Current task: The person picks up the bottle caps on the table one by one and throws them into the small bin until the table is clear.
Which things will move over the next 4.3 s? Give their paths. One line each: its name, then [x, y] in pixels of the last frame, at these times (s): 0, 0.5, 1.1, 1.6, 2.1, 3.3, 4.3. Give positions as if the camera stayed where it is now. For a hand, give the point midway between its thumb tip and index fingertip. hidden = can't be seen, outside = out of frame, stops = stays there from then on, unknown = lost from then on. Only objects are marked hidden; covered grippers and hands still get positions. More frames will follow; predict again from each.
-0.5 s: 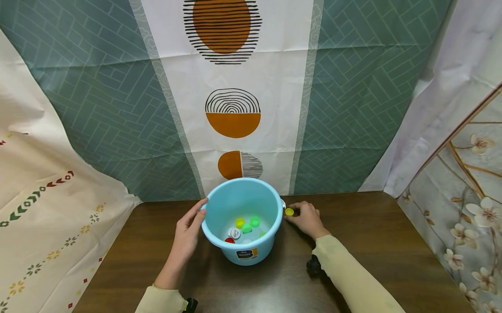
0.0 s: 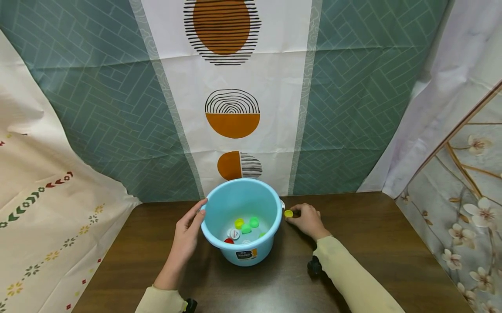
yellow bottle cap: [289, 213] [295, 215] [306, 210] [308, 201] [303, 192] [269, 177] [242, 190]
right hand: [286, 215] [292, 217] [303, 211] [305, 203] [299, 194] [265, 179] [238, 192]

